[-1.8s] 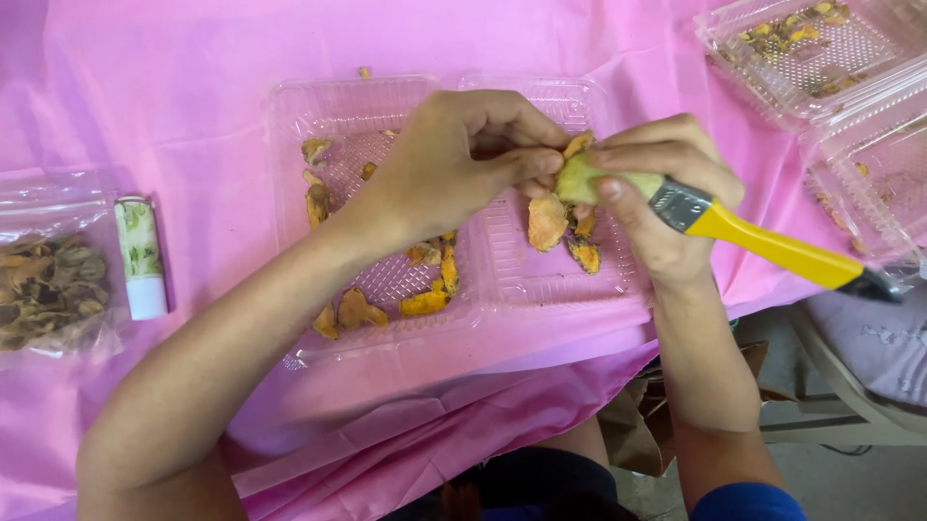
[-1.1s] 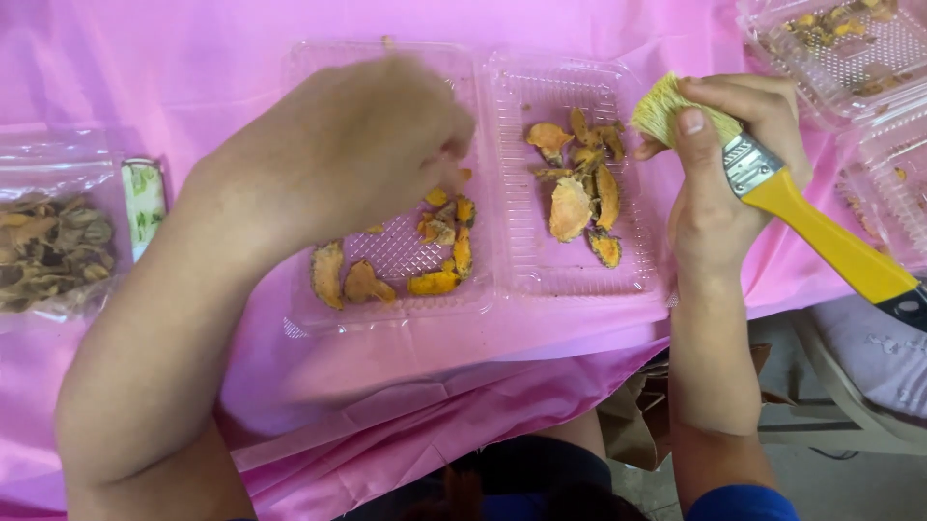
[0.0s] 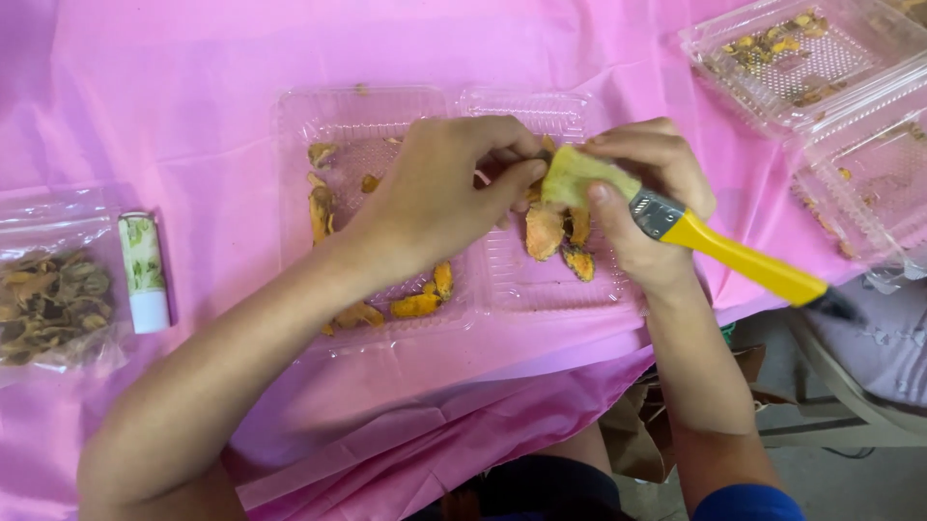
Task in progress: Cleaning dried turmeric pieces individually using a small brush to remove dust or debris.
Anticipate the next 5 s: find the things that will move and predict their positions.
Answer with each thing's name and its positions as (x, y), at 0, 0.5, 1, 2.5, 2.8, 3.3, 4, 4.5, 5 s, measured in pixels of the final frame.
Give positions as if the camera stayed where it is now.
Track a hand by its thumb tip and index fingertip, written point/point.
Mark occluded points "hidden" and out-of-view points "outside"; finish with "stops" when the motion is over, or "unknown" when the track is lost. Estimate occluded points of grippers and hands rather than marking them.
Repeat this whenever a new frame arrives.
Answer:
yellow-handled paintbrush: (691, 233) (683, 242) (705, 235) (736, 187) (698, 213) (691, 216) (698, 218) (696, 224) (691, 234)
small dried turmeric piece: (547, 155) (556, 168) (557, 161) (508, 140) (508, 140) (508, 140) hidden hidden hidden
long orange turmeric slice: (414, 305) (414, 305) (414, 305) (414, 305) (414, 305) (433, 236) (482, 167) (538, 178) (545, 178)
left hand: (537, 170)/(550, 184) (543, 176)/(534, 207) (539, 161)/(551, 179) (400, 241)/(395, 217) (432, 314)/(438, 196) (413, 231)/(422, 207) (480, 190)/(489, 181) (543, 207)/(558, 165) (533, 192)/(572, 152)
right hand: (594, 179)/(600, 142) (598, 169)/(608, 149) (579, 191)/(585, 185) (643, 130)/(641, 114) (605, 141)/(610, 125) (595, 146)/(597, 131) (578, 179)/(576, 164) (588, 184)/(609, 149) (572, 194)/(609, 155)

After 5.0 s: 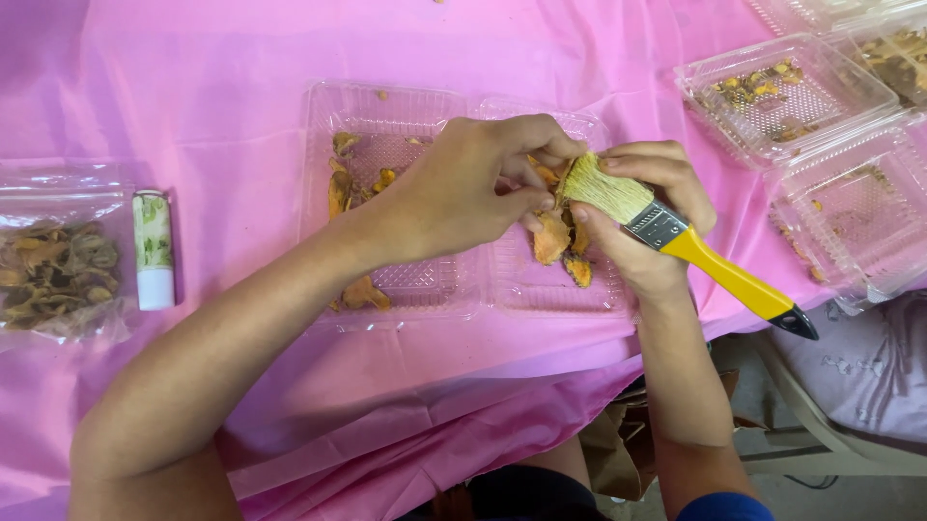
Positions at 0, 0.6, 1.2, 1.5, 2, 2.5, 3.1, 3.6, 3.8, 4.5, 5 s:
yellow-handled paintbrush: (684, 245) (693, 251) (695, 255) (697, 250) (694, 244) (696, 254) (714, 223) (706, 228) (704, 226) (710, 229) (711, 245)
left hand: (541, 198)/(580, 163) (557, 219)/(574, 192) (554, 217)/(583, 186) (548, 211)/(576, 179) (555, 220)/(566, 195) (557, 223)/(566, 194) (553, 208)/(578, 157) (545, 204)/(584, 160) (548, 196)/(590, 158) (551, 188)/(582, 168) (556, 206)/(577, 157)
right hand: (577, 203)/(613, 169) (570, 199)/(594, 181) (583, 201)/(600, 189) (586, 197)/(623, 184) (577, 218)/(595, 205) (571, 229)/(596, 214) (586, 205)/(624, 195) (583, 200)/(614, 190) (585, 190)/(620, 183) (585, 183)/(625, 178) (577, 220)/(612, 208)

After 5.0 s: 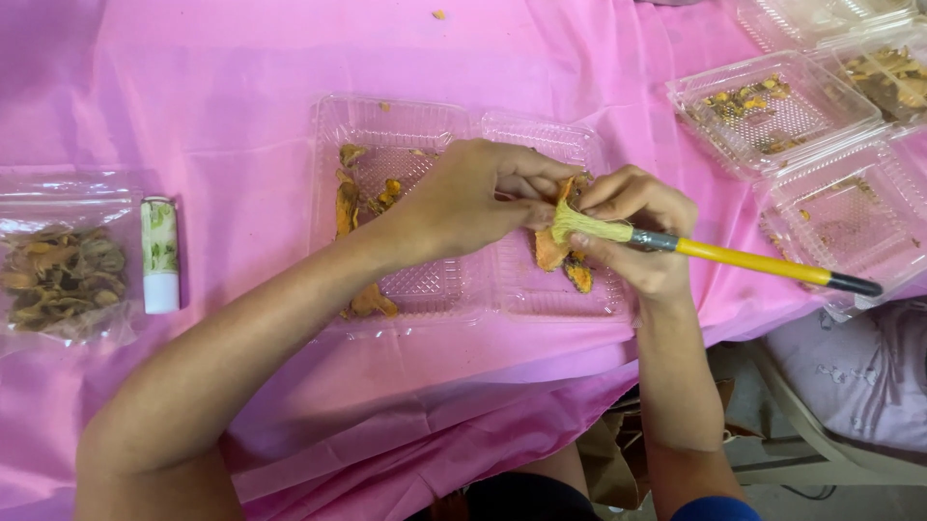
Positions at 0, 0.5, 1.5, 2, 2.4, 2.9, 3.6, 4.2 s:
yellow-handled paintbrush: (704, 250) (708, 226) (676, 248) (686, 241) (691, 245) (711, 226) (712, 219) (697, 233)
long orange turmeric slice: (563, 194) (552, 159) (531, 204) hidden hidden hidden hidden hidden
narrow dried turmeric slice: hidden hidden (442, 205) (555, 184) (566, 179) (574, 197) (573, 196) (560, 191)
left hand: (556, 212)/(575, 166) (552, 185)/(570, 124) (427, 204)/(425, 203) (541, 193)/(545, 189) (564, 189)/(557, 187) (569, 205)/(567, 201) (570, 210)/(567, 202) (547, 189)/(563, 177)
right hand: (575, 226)/(609, 215) (581, 234)/(600, 217) (578, 183)/(606, 179) (566, 210)/(593, 201) (589, 204)/(606, 200) (605, 211)/(610, 212) (579, 240)/(593, 242) (580, 215)/(599, 212)

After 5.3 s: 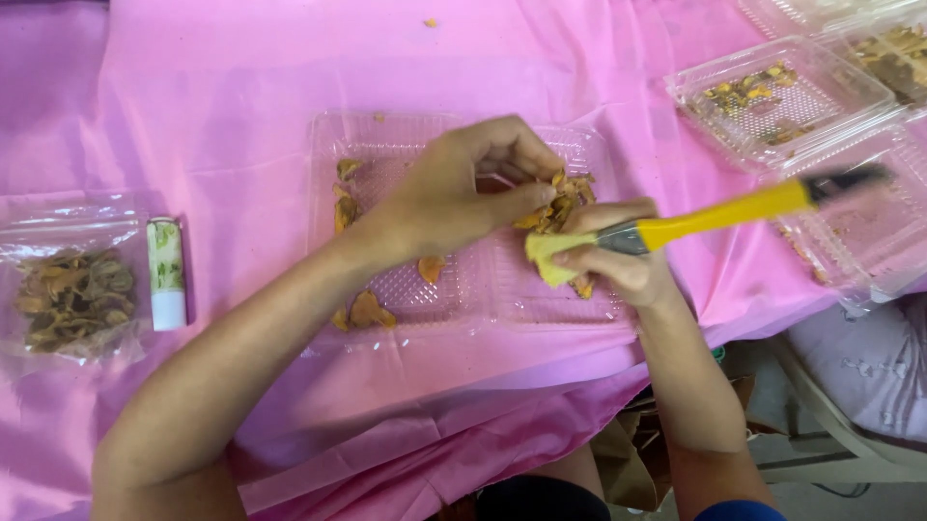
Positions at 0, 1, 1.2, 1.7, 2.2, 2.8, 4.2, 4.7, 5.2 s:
yellow-handled paintbrush: (688, 223) (698, 256) (694, 255) (701, 250) (695, 265) (690, 257) (703, 227) (701, 230) (722, 217)
clear plastic clamshell container: (475, 224) (497, 204) (470, 210) stops
small dark turmeric piece: hidden (491, 197) (542, 202) (559, 193) (570, 200) (566, 215) (571, 201) (567, 185) hidden
left hand: (547, 194)/(558, 167) (477, 179)/(480, 197) (535, 195)/(528, 208) (537, 192)/(581, 183) (569, 218)/(569, 191) (565, 230)/(566, 220) (564, 203)/(572, 191) (562, 190)/(562, 185) (418, 167)/(412, 185)
right hand: (570, 244)/(575, 252) (586, 221)/(589, 222) (588, 225)/(587, 236) (611, 210)/(604, 224) (598, 222)/(593, 242) (645, 220)/(618, 203) (660, 187)/(596, 219) (628, 239)/(593, 243) (681, 184)/(620, 224)

